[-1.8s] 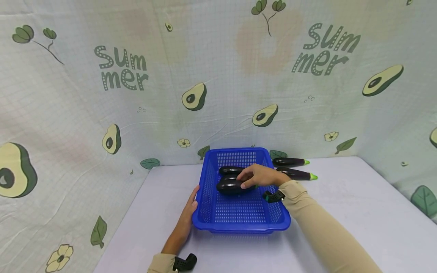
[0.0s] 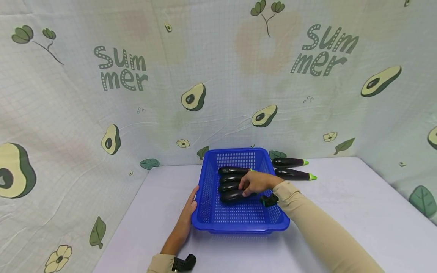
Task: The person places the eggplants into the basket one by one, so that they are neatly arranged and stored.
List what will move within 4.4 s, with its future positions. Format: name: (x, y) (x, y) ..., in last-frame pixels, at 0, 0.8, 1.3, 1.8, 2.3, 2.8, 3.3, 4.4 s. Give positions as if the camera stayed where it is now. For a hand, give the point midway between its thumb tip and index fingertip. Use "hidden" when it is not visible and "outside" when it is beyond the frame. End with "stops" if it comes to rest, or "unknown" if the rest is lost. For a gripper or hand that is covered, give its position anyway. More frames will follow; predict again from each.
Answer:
right hand: (243, 195) (244, 197) (244, 184) (263, 165) (280, 162) (293, 161) (296, 162) (297, 174)

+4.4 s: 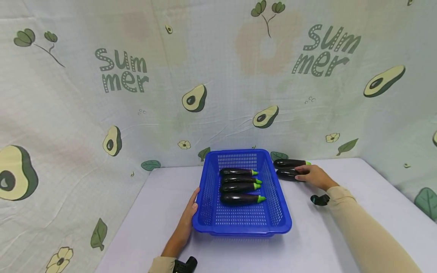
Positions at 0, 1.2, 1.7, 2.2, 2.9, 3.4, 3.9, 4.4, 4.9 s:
dark purple eggplant: (295, 175) (296, 171) (295, 171) (297, 169) (291, 169) (285, 168) (279, 170) (275, 170) (271, 170)
right hand: (299, 175) (302, 172) (302, 172) (304, 170) (298, 168) (292, 169) (287, 171) (282, 171) (279, 171)

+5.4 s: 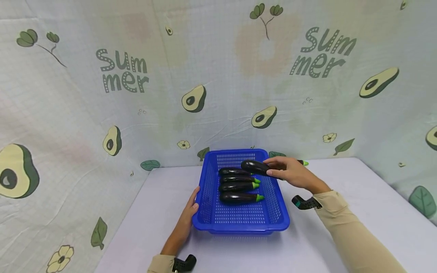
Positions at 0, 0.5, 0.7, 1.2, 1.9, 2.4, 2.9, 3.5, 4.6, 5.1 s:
dark purple eggplant: (261, 169) (249, 174) (242, 175) (240, 179) (240, 190) (239, 196) (239, 198) (240, 202) (241, 206) (242, 206)
right hand: (268, 169) (254, 174) (249, 175) (244, 181) (243, 193) (242, 197) (243, 199) (243, 203) stops

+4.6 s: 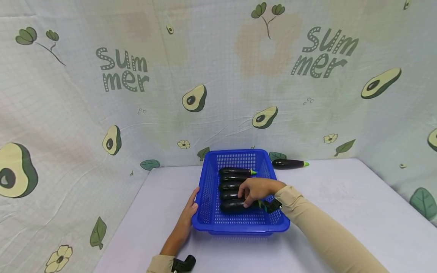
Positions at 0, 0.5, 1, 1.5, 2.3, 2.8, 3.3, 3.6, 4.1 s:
right hand: (243, 205) (244, 206) (245, 207) (244, 202) (259, 168) (278, 158) (289, 157) (290, 158) (293, 159)

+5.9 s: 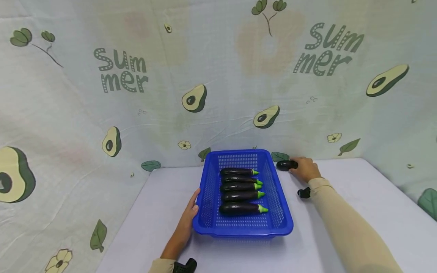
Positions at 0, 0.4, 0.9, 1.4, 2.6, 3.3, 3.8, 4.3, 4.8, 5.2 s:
dark purple eggplant: (293, 165) (295, 164) (296, 163) (298, 165) (291, 166) (284, 166) (280, 166) (272, 169) (259, 173) (244, 179)
right hand: (294, 166) (296, 165) (297, 163) (301, 165) (295, 163) (286, 165) (282, 165) (275, 170) (259, 174) (247, 179)

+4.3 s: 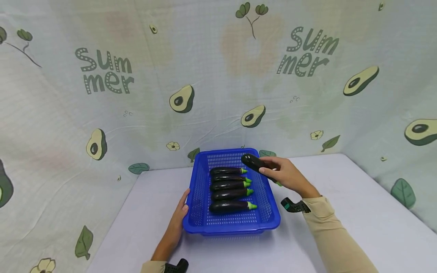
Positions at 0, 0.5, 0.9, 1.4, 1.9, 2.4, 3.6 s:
dark purple eggplant: (259, 166) (247, 170) (233, 177) (232, 184) (232, 190) (233, 192) hidden
right hand: (262, 167) (247, 171) (236, 177) (230, 184) (230, 191) (231, 195) unknown

